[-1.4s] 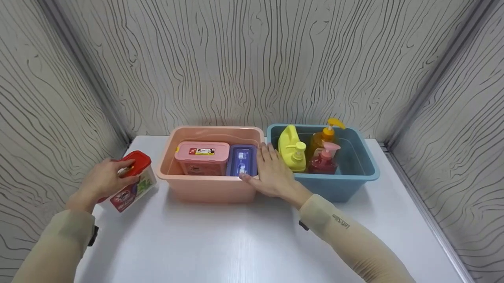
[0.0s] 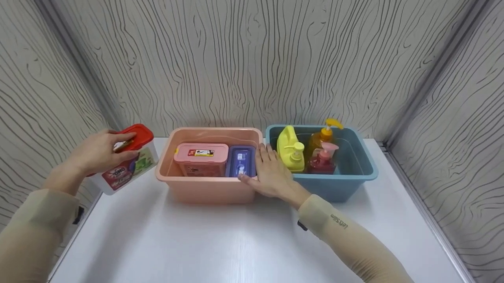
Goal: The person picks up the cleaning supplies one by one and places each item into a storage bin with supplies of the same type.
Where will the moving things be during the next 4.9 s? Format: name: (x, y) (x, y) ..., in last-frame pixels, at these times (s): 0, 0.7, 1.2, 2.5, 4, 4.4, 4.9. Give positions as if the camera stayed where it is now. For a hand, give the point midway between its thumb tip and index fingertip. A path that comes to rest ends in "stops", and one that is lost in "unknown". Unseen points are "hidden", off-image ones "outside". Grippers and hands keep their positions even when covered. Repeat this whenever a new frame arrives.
white detergent tub with red lid: (124, 160) (133, 147) (154, 141) (199, 151) (200, 164) stops
left hand: (142, 151) (150, 140) (171, 136) (214, 150) (213, 169) (215, 171) (215, 173)

